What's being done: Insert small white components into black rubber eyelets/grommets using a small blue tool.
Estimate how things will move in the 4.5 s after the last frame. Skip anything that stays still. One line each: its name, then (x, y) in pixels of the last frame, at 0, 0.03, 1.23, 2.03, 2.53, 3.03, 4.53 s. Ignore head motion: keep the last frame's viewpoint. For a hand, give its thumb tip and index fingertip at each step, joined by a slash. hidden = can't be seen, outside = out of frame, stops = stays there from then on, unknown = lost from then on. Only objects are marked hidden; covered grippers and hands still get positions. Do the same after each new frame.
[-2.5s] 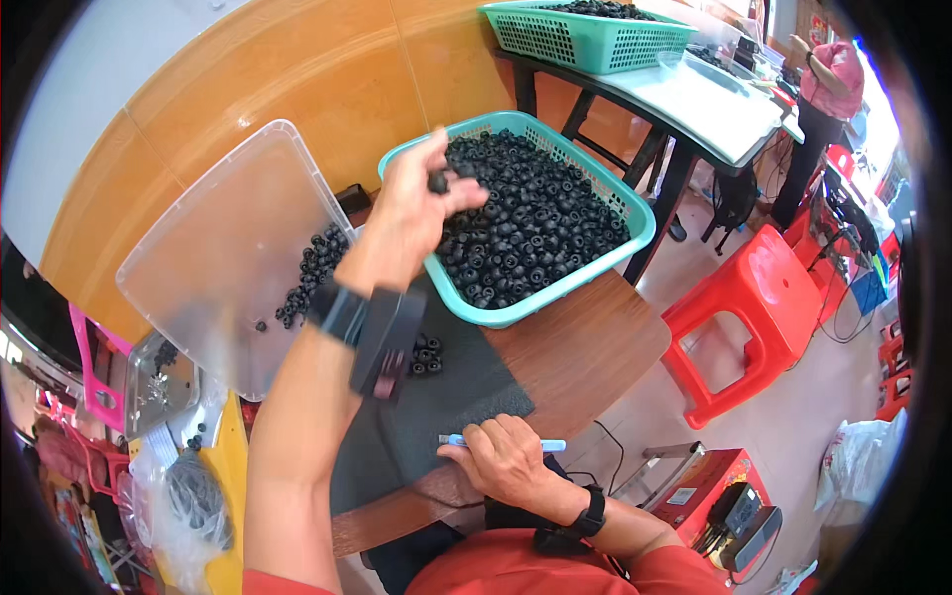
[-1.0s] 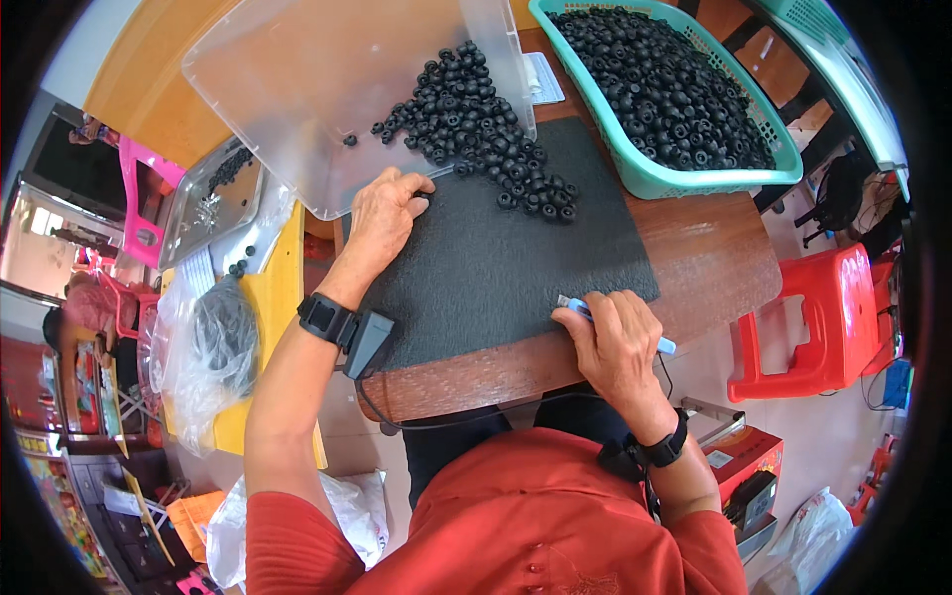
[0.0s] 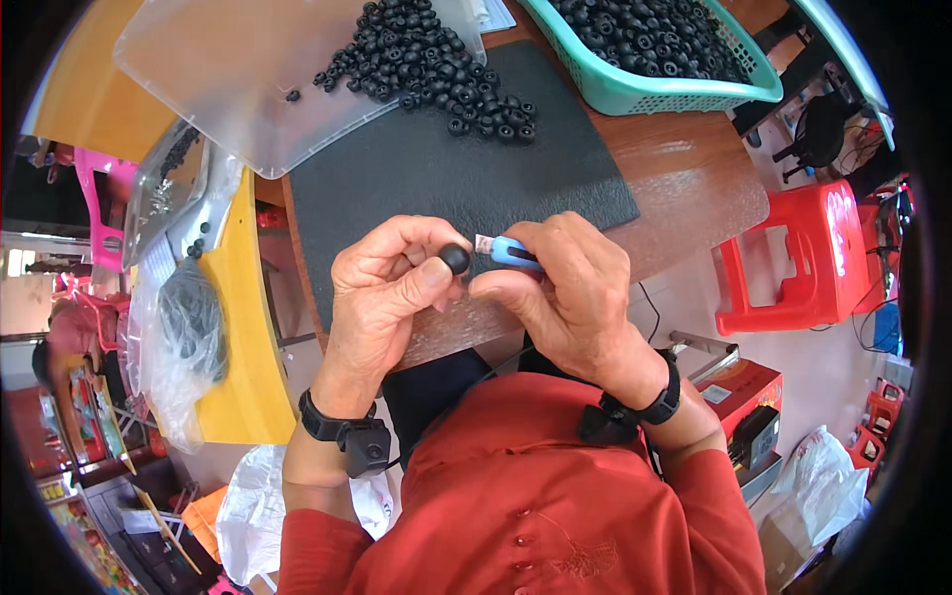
blue utility knife: (533, 259) (530, 260) (550, 253) (552, 267) (558, 268) (558, 274) (542, 250)
black rubber grommet: (454, 259) (456, 261) (467, 274) hidden hidden (372, 212) (453, 247)
left hand: (447, 265)/(453, 236) (449, 268)/(455, 238) (455, 280)/(467, 255) outside outside (342, 181)/(386, 192) (430, 240)/(456, 231)
right hand: (470, 288)/(514, 251) (465, 291)/(510, 253) (505, 265)/(539, 252) (478, 274)/(518, 258) (489, 277)/(526, 263) (489, 288)/(523, 270) (487, 271)/(527, 239)

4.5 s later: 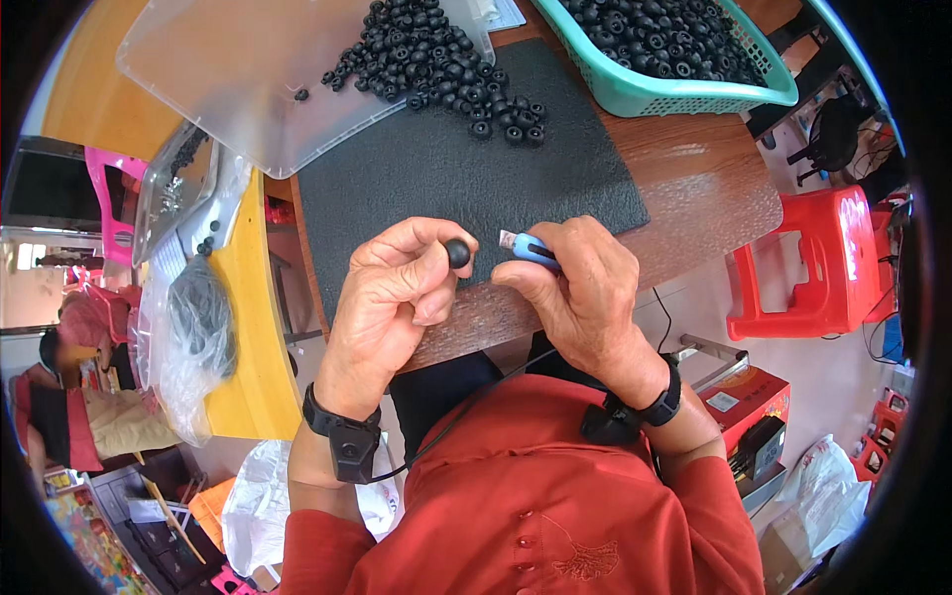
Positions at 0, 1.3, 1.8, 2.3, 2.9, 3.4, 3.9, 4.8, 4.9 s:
blue utility knife: (547, 256) (547, 267) (579, 266) (576, 259) (556, 242) (543, 263) stops
black rubber grommet: (457, 253) (448, 296) hidden hidden (438, 275) (448, 308) (447, 315) stops
black rubber grommet: hidden (473, 265) hidden hidden (479, 236) (486, 257) (478, 267) stops
left hand: (434, 246)/(461, 236) (450, 253)/(478, 257) (459, 135)/(462, 151) (486, 137)/(468, 130) (457, 219)/(480, 223) (460, 246)/(491, 243) (455, 253)/(485, 254) stops
right hand: (492, 276)/(533, 245) (496, 284)/(536, 262) (507, 271)/(547, 256) (502, 265)/(538, 245) (499, 258)/(542, 232) (487, 276)/(524, 253) stops

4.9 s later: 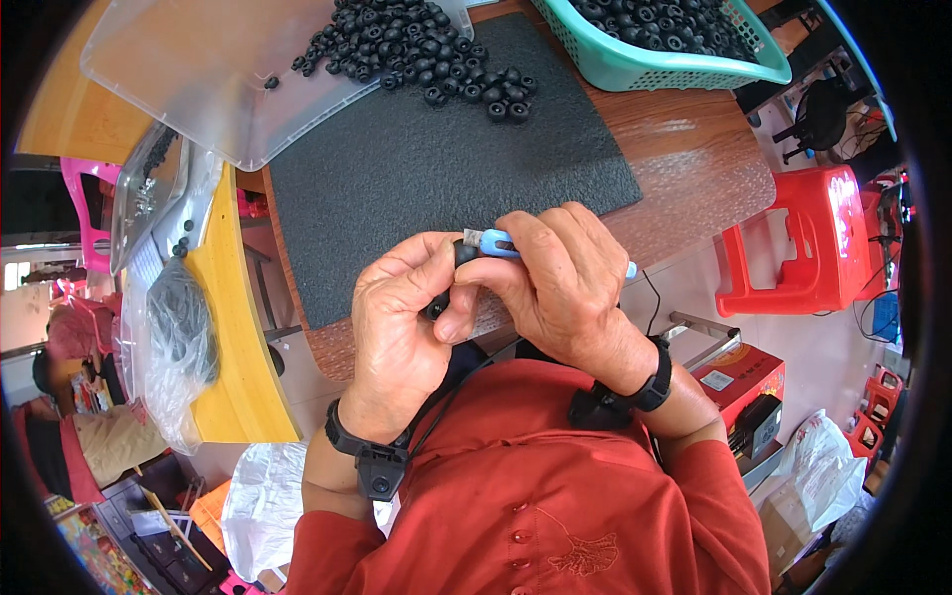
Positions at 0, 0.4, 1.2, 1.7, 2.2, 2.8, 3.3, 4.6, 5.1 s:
blue utility knife: (535, 250) (535, 252) (539, 242) (583, 239) (586, 239) (591, 235) (600, 233) (603, 227) (604, 220)
black rubber grommet: (436, 306) (436, 305) (437, 306) (424, 263) outside hidden hidden hidden hidden
black rubber grommet: (464, 253) (464, 253) (464, 258) (446, 224) outside hidden hidden hidden hidden
pile of black rubber grommets: (492, 89) (492, 89) (492, 89) (492, 89) (492, 89) (492, 89) (467, 62) (410, 88) (408, 113)
left hand: (435, 241)/(469, 242) (433, 239)/(468, 245) (437, 245)/(469, 253) (424, 204)/(454, 216) outside (458, 29)/(460, 25) (543, 104)/(534, 62) (460, 167)/(474, 135) (372, 110)/(367, 89)
right hand: (465, 260)/(511, 235) (465, 261)/(508, 240) (479, 256)/(523, 233) (508, 231)/(541, 222) (515, 232)/(546, 222) (526, 227)/(557, 217) (539, 221)/(568, 218) (543, 214)/(570, 209) (545, 209)/(574, 205)

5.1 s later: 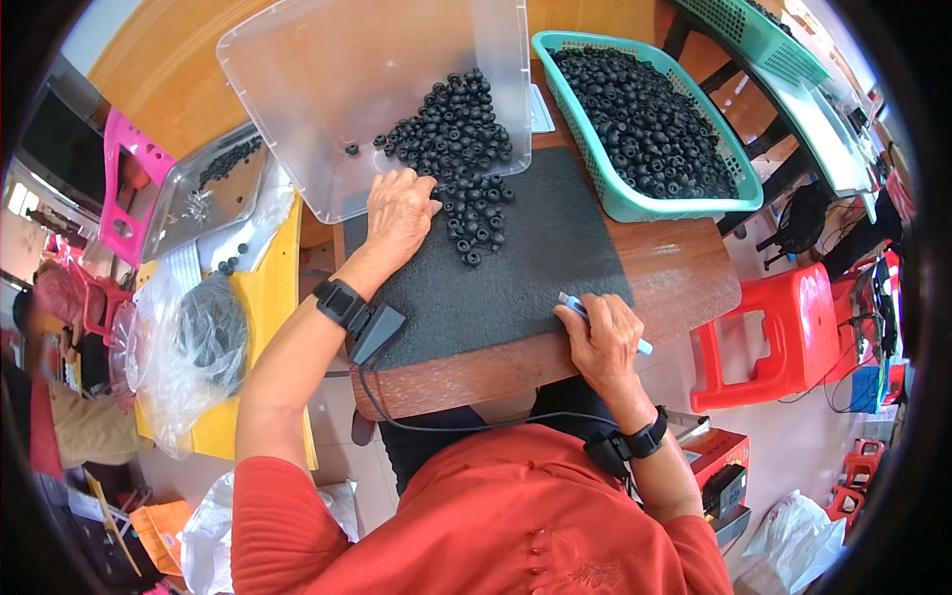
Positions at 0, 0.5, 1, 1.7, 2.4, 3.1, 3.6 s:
blue utility knife: (602, 323) (600, 329) (562, 361) (548, 367) (550, 374) (573, 358) (575, 354)
black rubber grommet: hidden (443, 245) (490, 358) (503, 371) (497, 372) (468, 337) hidden
left hand: (433, 206)/(433, 188) (445, 253)/(440, 238) (485, 372)/(495, 335) (502, 382)/(505, 352) (495, 382)/(494, 354) (453, 331)/(475, 325) (468, 281)/(469, 256)
right hand: (559, 312)/(581, 311) (557, 317)/(576, 314) (522, 368)/(551, 352) (500, 383)/(536, 355) (499, 381)/(533, 366) (524, 360)/(552, 348) (528, 353)/(554, 345)

